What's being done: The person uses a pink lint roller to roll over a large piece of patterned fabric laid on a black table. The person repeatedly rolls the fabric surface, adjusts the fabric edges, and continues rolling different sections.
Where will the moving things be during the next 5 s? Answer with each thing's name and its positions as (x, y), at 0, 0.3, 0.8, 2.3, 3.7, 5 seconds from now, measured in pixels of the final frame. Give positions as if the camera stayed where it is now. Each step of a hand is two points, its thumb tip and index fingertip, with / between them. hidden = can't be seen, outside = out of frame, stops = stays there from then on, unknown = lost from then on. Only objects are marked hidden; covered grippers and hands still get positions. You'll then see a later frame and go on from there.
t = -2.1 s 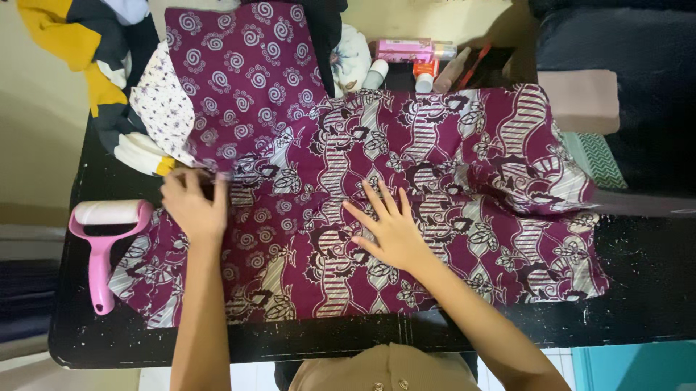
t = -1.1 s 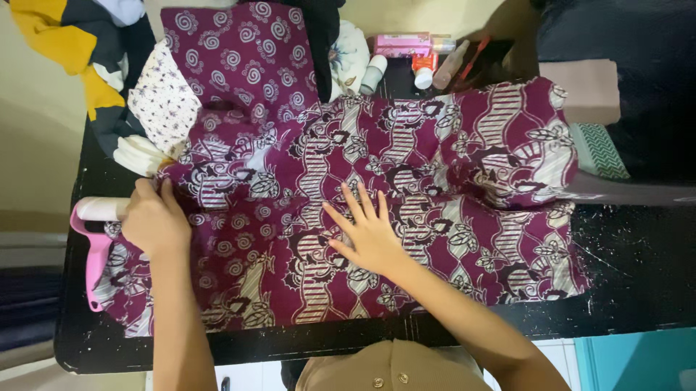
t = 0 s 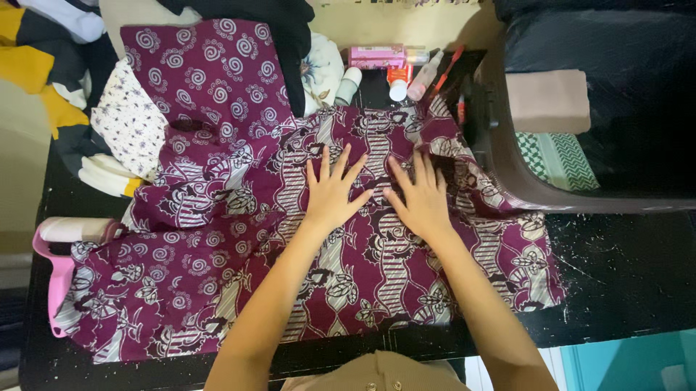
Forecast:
pink lint roller: (65, 260) (65, 260) (65, 260) (51, 272) (403, 220) (457, 237)
left hand: (371, 194)/(365, 154) (369, 191)/(363, 155) (370, 234)/(367, 199) (92, 296)/(66, 295) (285, 250)/(282, 228) (276, 246)/(279, 222)
right hand: (387, 190)/(397, 155) (405, 171)/(418, 140) (482, 174)/(483, 158) (421, 237)/(425, 218) (425, 234)/(413, 241) (458, 240)/(477, 254)

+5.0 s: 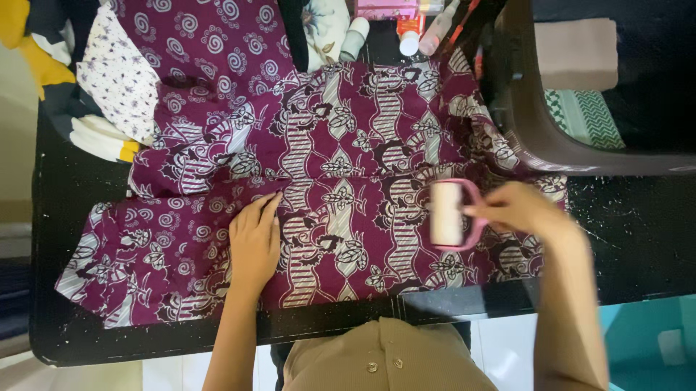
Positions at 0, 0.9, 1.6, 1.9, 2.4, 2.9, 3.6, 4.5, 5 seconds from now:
pink lint roller: (470, 212) (361, 241) (498, 218) (446, 207) (559, 218) (441, 242) (398, 246) (406, 243) (186, 249)
left hand: (275, 219)/(278, 193) (272, 220)/(273, 195) (381, 218)/(385, 194) (396, 212)/(397, 177) (396, 213)/(397, 177) (262, 233)/(264, 194) (207, 232)/(165, 219) (146, 236)/(76, 221) (122, 247)/(72, 254)
right hand: (467, 214)/(485, 229) (360, 241)/(380, 246) (504, 219)/(508, 222) (453, 209)/(456, 201) (555, 220)/(566, 222) (449, 242)/(464, 251) (423, 248)/(412, 232) (429, 256)/(412, 241) (198, 255)/(218, 251)

